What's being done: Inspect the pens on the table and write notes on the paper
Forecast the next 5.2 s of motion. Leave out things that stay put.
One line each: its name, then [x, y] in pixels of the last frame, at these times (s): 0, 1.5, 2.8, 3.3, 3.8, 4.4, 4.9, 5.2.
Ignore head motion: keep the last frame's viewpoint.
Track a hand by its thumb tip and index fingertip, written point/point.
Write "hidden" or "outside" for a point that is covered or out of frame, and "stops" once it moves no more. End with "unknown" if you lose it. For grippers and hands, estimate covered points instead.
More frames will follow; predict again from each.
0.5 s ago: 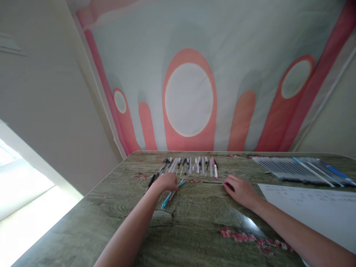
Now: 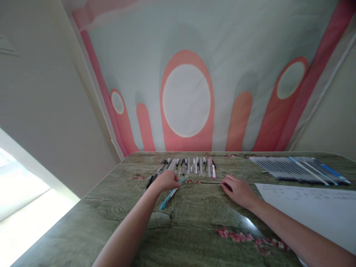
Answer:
light blue pen front section with refill: [182, 179] [219, 177] [205, 172] [204, 173] [210, 177] [208, 176] [206, 174] [206, 174]
left hand: [177, 186]/[176, 186] [224, 187]/[225, 190] [207, 174]/[205, 173] [205, 173]/[204, 173] [214, 180]/[212, 178] [212, 179]/[211, 177] [209, 177]/[209, 174] [210, 177]/[211, 175]
right hand: [224, 185]/[224, 187] [224, 177]/[221, 178] [224, 180]/[220, 177] [223, 183]/[218, 182] [223, 184]/[222, 180] [228, 178]/[226, 173] [225, 180]/[222, 181] [224, 181]/[223, 184]

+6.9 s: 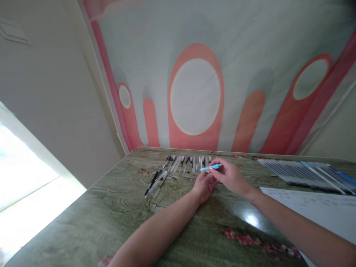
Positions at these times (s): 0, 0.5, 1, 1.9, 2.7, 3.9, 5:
turquoise pen barrel: [211, 168] [240, 176] [237, 177] [236, 179] [235, 180] [232, 178] [232, 179]
right hand: [213, 171]/[211, 167] [244, 176]/[241, 174] [241, 178]/[238, 177] [238, 182]/[235, 178] [238, 182]/[233, 183] [235, 183]/[234, 179] [236, 183]/[235, 180]

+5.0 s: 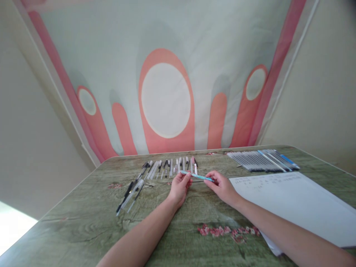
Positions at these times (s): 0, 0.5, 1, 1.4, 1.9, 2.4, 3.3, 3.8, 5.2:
light blue pen front section with refill: [187, 173] [187, 173] [187, 173] [186, 173] [188, 174] [190, 171] [191, 174] [191, 174] [200, 174]
turquoise pen barrel: [204, 178] [205, 179] [204, 179] [204, 178] [203, 178] [204, 175] [204, 178] [203, 177] [213, 168]
right hand: [206, 182]/[206, 179] [206, 182]/[205, 179] [206, 182]/[204, 179] [207, 181]/[205, 176] [210, 178]/[209, 184] [210, 176]/[209, 181] [210, 178]/[208, 184] [213, 178]/[204, 174] [215, 168]/[209, 166]

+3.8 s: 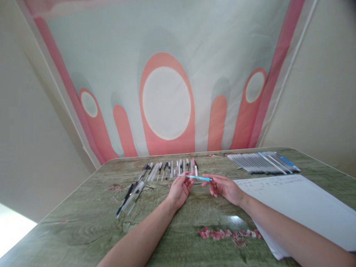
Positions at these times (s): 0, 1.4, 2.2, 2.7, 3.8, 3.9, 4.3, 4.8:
light blue pen front section with refill: [192, 177] [201, 176] [261, 178] [256, 180] stops
turquoise pen barrel: [204, 179] [214, 170] [278, 178] [269, 177] stops
left hand: [185, 175]/[188, 173] [195, 181]/[195, 176] [194, 177]/[197, 179] stops
right hand: [214, 180]/[205, 176] [215, 171]/[210, 168] [248, 176]/[247, 176] [245, 180]/[249, 184] stops

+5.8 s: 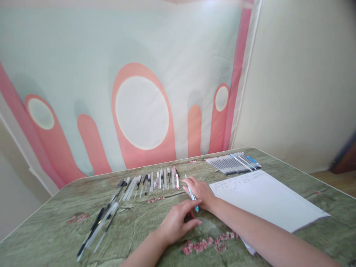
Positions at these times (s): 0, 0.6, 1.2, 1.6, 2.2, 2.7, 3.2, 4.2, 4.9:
light blue pen front section with refill: [190, 190] [189, 191] [187, 172] [209, 164] [211, 165] [210, 165] stops
turquoise pen barrel: [195, 203] [195, 205] [193, 188] hidden hidden hidden [223, 175] stops
pink and white pen barrel: [177, 181] [177, 181] [177, 181] [177, 181] [177, 181] [177, 181] [177, 181] [193, 181] [192, 178]
black ink refill: [176, 171] [176, 171] [176, 171] [176, 171] [176, 171] [176, 171] [176, 171] [186, 174] [185, 171]
left hand: [200, 224]/[201, 203] [199, 218]/[204, 209] [196, 217]/[200, 197] [196, 218]/[199, 196] [195, 218]/[197, 196] [193, 214]/[197, 203] [173, 197]/[176, 193] [175, 199]/[179, 197] [184, 188]/[185, 185]
right hand: [187, 189]/[184, 183] [188, 190]/[183, 182] [189, 181]/[191, 188] [212, 169]/[213, 169] [215, 168]/[217, 169] [215, 168]/[216, 169] [187, 182]/[187, 180] [191, 179]/[193, 183] [189, 178]/[191, 181]

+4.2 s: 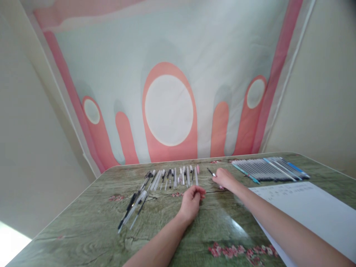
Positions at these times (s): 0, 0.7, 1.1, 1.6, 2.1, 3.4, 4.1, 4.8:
black ink refill: [210, 171] [209, 168] [202, 172] [190, 169] [198, 170] [209, 163] [211, 162] [206, 171]
translucent pink pen front section: [198, 170] [198, 170] [198, 170] [198, 170] [198, 170] hidden hidden [189, 165]
left hand: [200, 195]/[204, 193] [209, 185]/[209, 182] [208, 179]/[210, 180] [198, 174]/[199, 174] [203, 176]/[205, 175] [200, 165]/[201, 166] [205, 165]/[204, 164] [189, 165]/[188, 163]
right hand: [215, 178]/[217, 182] [214, 176]/[215, 180] [209, 182]/[210, 184] [213, 180]/[211, 184] [212, 182]/[211, 186] [216, 171]/[211, 173] [217, 170]/[213, 171] [214, 177]/[211, 179]

